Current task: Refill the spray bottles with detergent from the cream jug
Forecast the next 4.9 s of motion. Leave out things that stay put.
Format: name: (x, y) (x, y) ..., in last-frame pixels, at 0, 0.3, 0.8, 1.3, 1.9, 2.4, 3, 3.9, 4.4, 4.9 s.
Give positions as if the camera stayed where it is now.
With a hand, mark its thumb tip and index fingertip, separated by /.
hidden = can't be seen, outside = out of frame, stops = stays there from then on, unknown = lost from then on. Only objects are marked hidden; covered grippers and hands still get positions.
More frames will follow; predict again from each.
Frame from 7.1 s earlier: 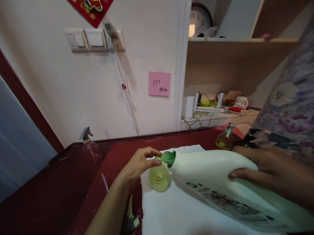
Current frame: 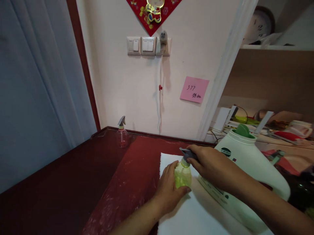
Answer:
grey and pale green trigger spray head: (188, 155) (187, 155) (194, 157) (191, 157) (186, 156) (181, 151) (183, 150) stops
left hand: (187, 190)/(178, 162) (188, 187)/(180, 159) (189, 186)/(181, 159) (182, 185)/(176, 159) (181, 180)/(173, 158) (179, 179)/(167, 157) (180, 179)/(171, 158) (181, 178)/(170, 154) (182, 179)/(172, 157) (181, 179)/(170, 160)
right hand: (190, 157)/(188, 155) (188, 159)/(187, 157) (196, 161)/(192, 159) (186, 161)/(183, 161) (186, 160)/(184, 159) (182, 159)/(184, 157) (187, 158)/(183, 156) (185, 156)/(182, 154) (182, 159)/(185, 156) (183, 160)/(186, 157)

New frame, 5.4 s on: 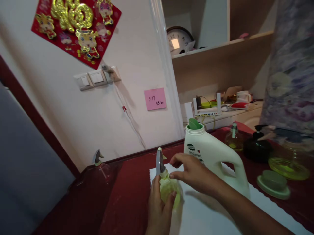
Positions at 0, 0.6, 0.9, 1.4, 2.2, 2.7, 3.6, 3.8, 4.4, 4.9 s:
grey and pale green trigger spray head: (160, 161) (165, 171) (164, 171) (172, 177) (174, 174) (169, 170) (164, 173) (158, 170) (158, 168) (151, 163)
left hand: (170, 189)/(158, 174) (175, 196)/(164, 175) (176, 197)/(166, 175) (175, 198)/(164, 176) (174, 197)/(166, 178) (173, 196)/(167, 178) (174, 196)/(165, 177) (173, 197)/(165, 178) (173, 196)/(164, 176) (172, 196)/(164, 180)
right hand: (171, 175)/(170, 166) (172, 182)/(166, 178) (169, 181)/(166, 176) (165, 181)/(168, 181) (163, 176)/(157, 172) (154, 161)/(158, 164) (168, 180)/(165, 178) (163, 181)/(160, 172) (151, 168)/(155, 156) (160, 177)/(160, 182)

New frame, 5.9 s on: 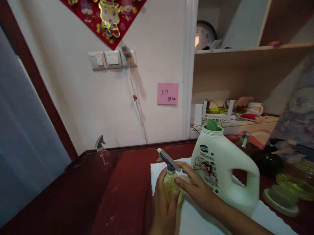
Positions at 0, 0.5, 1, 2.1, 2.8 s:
left hand: (173, 190)/(164, 172) (171, 185)/(158, 169) (170, 183)/(164, 161) (170, 182)/(172, 161) (172, 184)/(161, 159)
right hand: (175, 178)/(171, 165) (169, 171)/(168, 170) (170, 173)/(167, 168) (169, 169)/(170, 166) (169, 181)/(168, 169)

